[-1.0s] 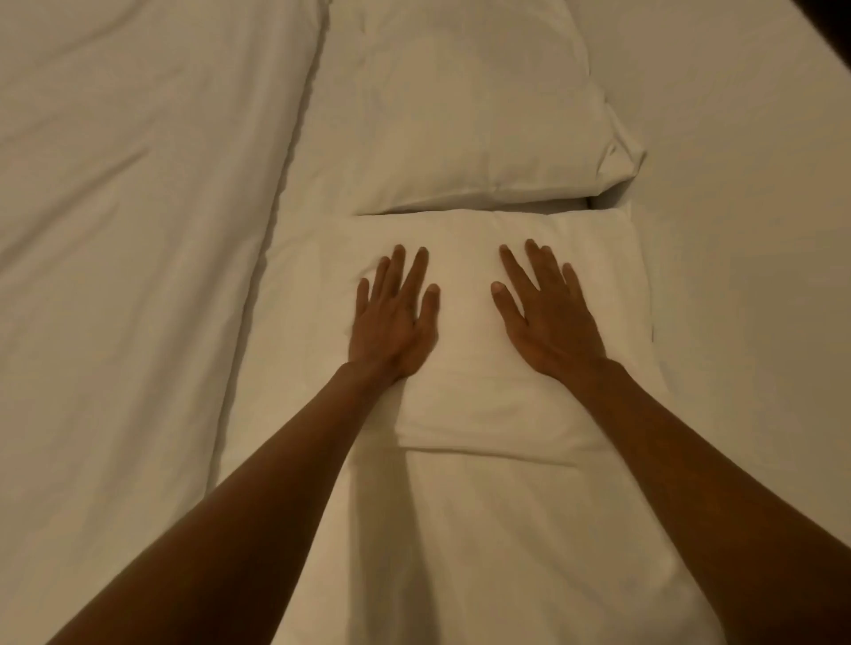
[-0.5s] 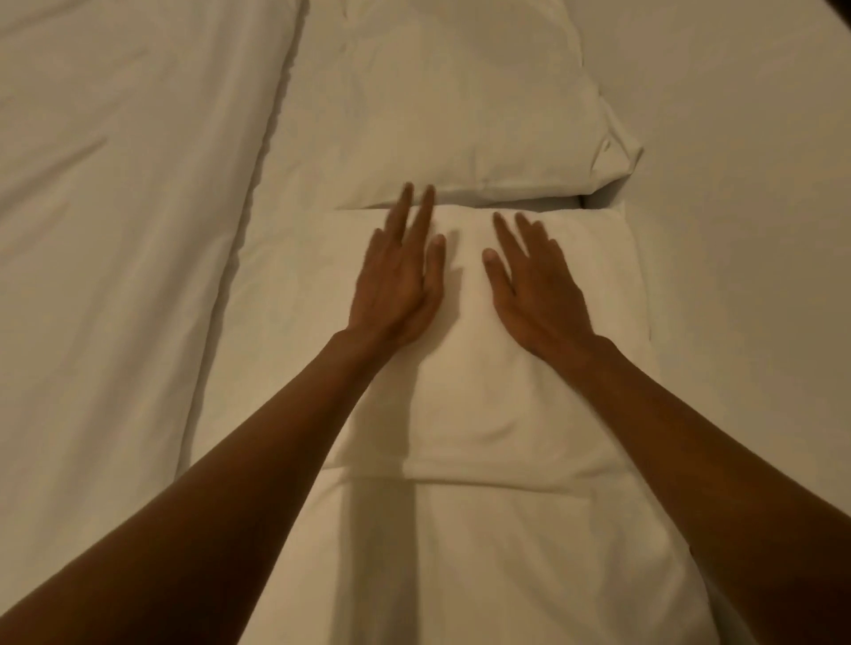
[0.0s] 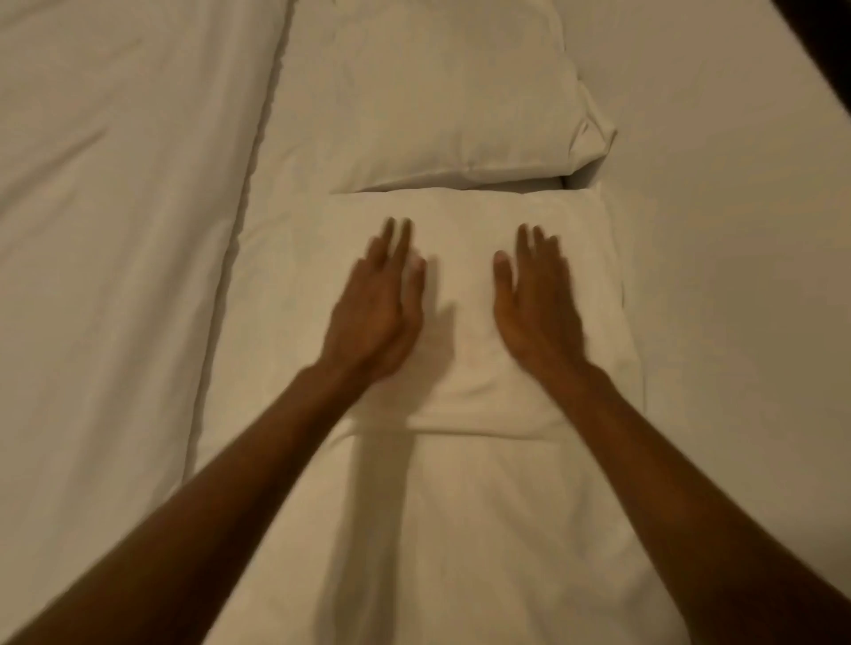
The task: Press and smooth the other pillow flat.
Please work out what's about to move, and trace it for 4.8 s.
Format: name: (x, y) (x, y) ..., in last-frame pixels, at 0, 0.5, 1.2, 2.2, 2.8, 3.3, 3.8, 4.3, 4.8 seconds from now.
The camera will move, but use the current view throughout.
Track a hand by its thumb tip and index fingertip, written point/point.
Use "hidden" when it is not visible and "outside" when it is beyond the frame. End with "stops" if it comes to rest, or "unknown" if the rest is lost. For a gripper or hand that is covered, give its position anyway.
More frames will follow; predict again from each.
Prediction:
white pillow: (449, 432) (445, 431) (434, 456) (447, 506) (430, 530) (427, 522) (435, 519) stops
left hand: (416, 276)/(405, 234) (412, 293)/(405, 249) (422, 397)/(416, 338) (375, 575)/(326, 505) (392, 574)/(363, 496) (414, 618)/(403, 540) (424, 511)/(427, 447) (439, 492)/(430, 422) (402, 577)/(372, 500)
right hand: (495, 270)/(519, 237) (481, 294)/(504, 257) (468, 394)/(488, 341) (527, 555)/(587, 492) (494, 569)/(540, 493) (497, 601)/(533, 530) (469, 516)/(475, 448) (500, 488)/(523, 421) (512, 565)/(549, 490)

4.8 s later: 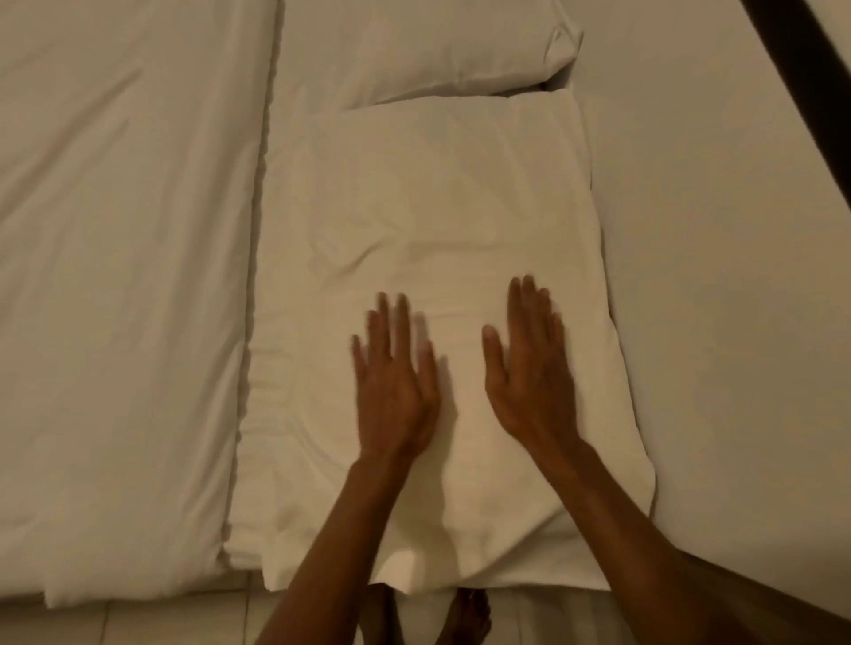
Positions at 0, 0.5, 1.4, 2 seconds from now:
left hand: (421, 357)/(396, 313) (425, 387)/(394, 336) (404, 250)/(383, 213) (413, 262)/(402, 215)
right hand: (499, 341)/(526, 296) (509, 389)/(534, 335) (503, 248)/(526, 204) (485, 257)/(501, 213)

